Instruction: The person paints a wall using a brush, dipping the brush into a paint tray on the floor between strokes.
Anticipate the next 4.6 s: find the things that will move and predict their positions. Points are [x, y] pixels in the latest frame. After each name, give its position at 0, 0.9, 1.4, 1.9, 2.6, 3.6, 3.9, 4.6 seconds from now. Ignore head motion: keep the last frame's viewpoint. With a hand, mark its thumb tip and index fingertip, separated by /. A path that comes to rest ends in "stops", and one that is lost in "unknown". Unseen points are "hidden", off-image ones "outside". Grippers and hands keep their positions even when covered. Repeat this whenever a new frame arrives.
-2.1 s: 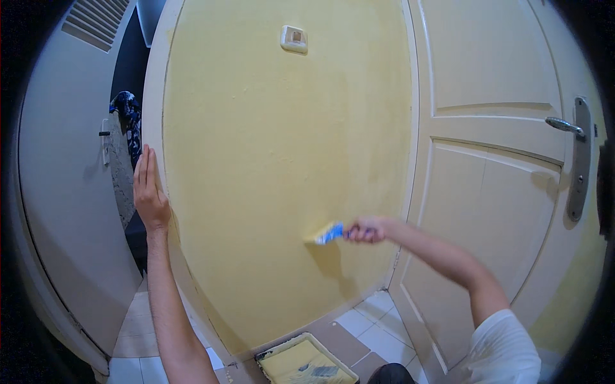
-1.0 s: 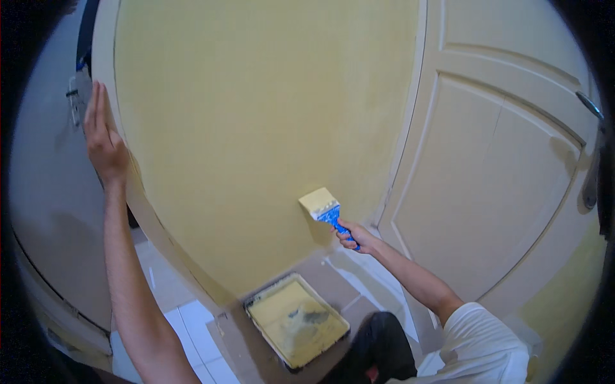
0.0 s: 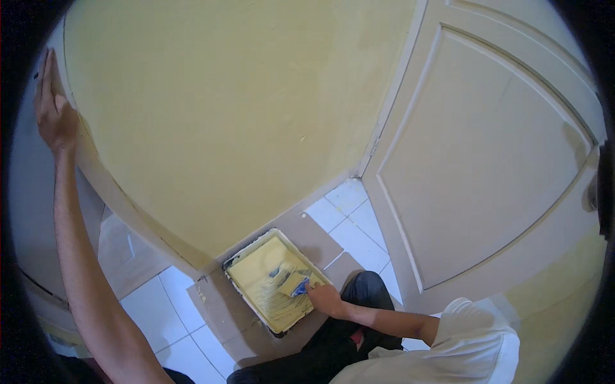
paintbrush with blue handle: [301, 287] [328, 198] [370, 74] [363, 35] outside [338, 164] [356, 76] [378, 13]
right hand: [315, 295]/[311, 285] [338, 210]/[343, 216] [376, 84]/[380, 92] [372, 36]/[380, 42] outside [355, 170]/[353, 167] [380, 78]/[377, 75] [380, 37]/[381, 39]

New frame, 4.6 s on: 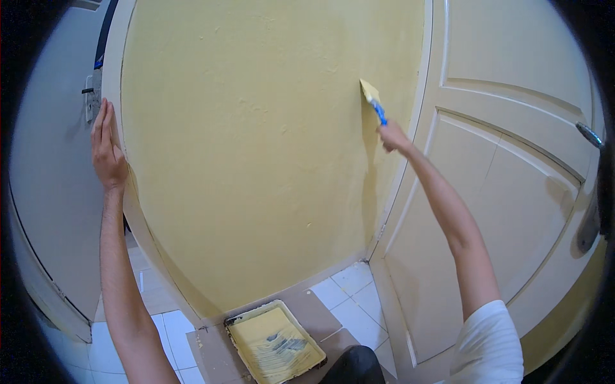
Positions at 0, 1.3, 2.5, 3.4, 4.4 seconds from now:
paintbrush with blue handle: [377, 106] [319, 226] [314, 133] [310, 334] [288, 356]
left hand: [108, 139]/[111, 102] [108, 136]/[110, 104] [110, 134]/[112, 102] [109, 135]/[112, 105] [299, 360]/[301, 363]
right hand: [379, 130]/[381, 131] [329, 230]/[335, 232] [312, 148]/[313, 150] [319, 346]/[315, 344] [314, 362]/[314, 355]

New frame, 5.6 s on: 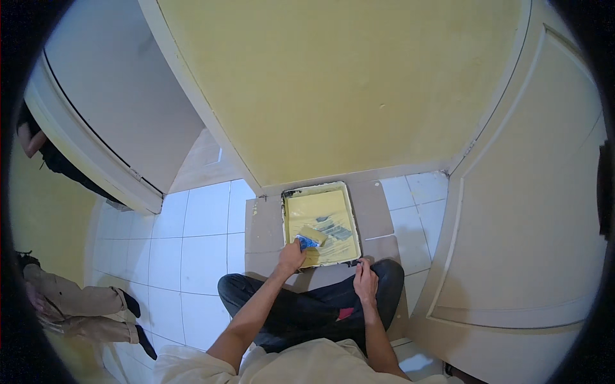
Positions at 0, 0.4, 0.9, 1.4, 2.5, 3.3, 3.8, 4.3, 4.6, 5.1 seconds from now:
paintbrush with blue handle: [306, 242] [305, 243] [304, 242] [308, 241] [267, 178] hidden hidden hidden outside [162, 3]
left hand: [306, 251]/[297, 246] [303, 253]/[296, 249] [304, 253]/[296, 249] [306, 251]/[299, 246] [255, 191]/[258, 177] unknown
right hand: [360, 265]/[361, 262] [357, 267]/[359, 264] [358, 266]/[360, 263] [357, 265]/[359, 261] [356, 266]/[358, 263] [354, 266]/[356, 262] [351, 265]/[355, 261] [351, 268]/[354, 264] [361, 251]/[363, 247] [359, 253]/[360, 252]

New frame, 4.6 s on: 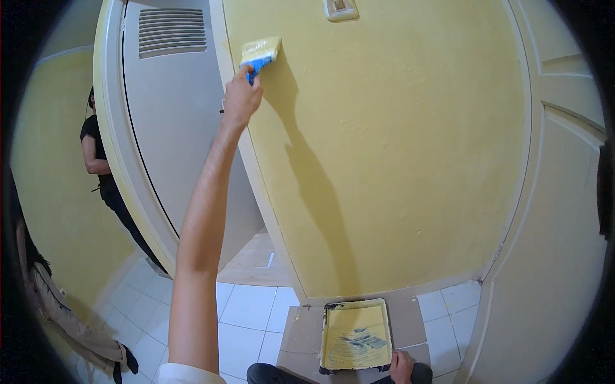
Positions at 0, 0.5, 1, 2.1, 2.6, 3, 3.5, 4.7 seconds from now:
paintbrush with blue handle: [258, 63] [255, 127] [252, 75] outside [275, 28] [282, 85] [298, 183] [277, 64]
left hand: [255, 77]/[250, 70] [245, 119]/[243, 120] [249, 67]/[243, 69] outside/[256, 4] [277, 38]/[273, 38] [285, 103]/[279, 89] [303, 207]/[294, 188] [277, 54]/[266, 54]

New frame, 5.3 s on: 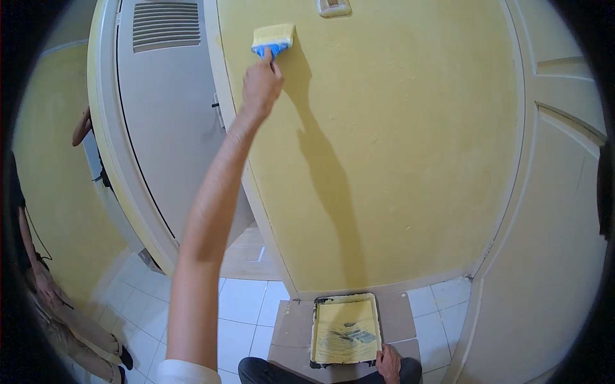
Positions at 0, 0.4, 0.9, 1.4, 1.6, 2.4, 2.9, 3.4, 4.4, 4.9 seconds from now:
paintbrush with blue handle: [272, 50] [302, 107] [327, 206] [325, 277] [319, 291] [276, 167] [228, 75] [259, 165] [297, 277] [305, 304]
left hand: [274, 64]/[269, 51] [306, 131]/[296, 110] [331, 230]/[323, 208] [326, 291]/[322, 278] [319, 296]/[316, 290] [269, 170]/[266, 166] [235, 83]/[229, 71] [263, 185]/[255, 166] [302, 292]/[295, 279] [307, 311]/[303, 302]

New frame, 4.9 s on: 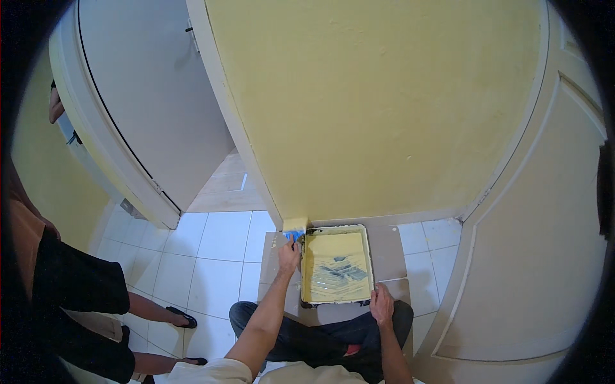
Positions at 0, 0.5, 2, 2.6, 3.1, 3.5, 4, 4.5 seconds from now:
paintbrush with blue handle: [294, 235] [297, 230] [312, 185] [322, 228] [320, 175] [316, 88] [337, 88] [339, 167]
left hand: [296, 243]/[292, 233] [299, 238]/[294, 231] [316, 206]/[310, 187] [321, 232]/[321, 227] [314, 174]/[326, 170] [310, 92]/[327, 90] [345, 113]/[348, 111] [349, 186]/[351, 185]

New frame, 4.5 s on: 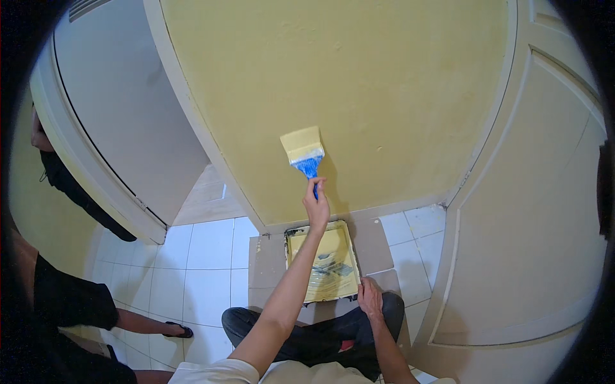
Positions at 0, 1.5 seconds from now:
paintbrush with blue handle: [308, 165] [321, 218]
left hand: [320, 183]/[323, 183] [324, 224]/[329, 224]

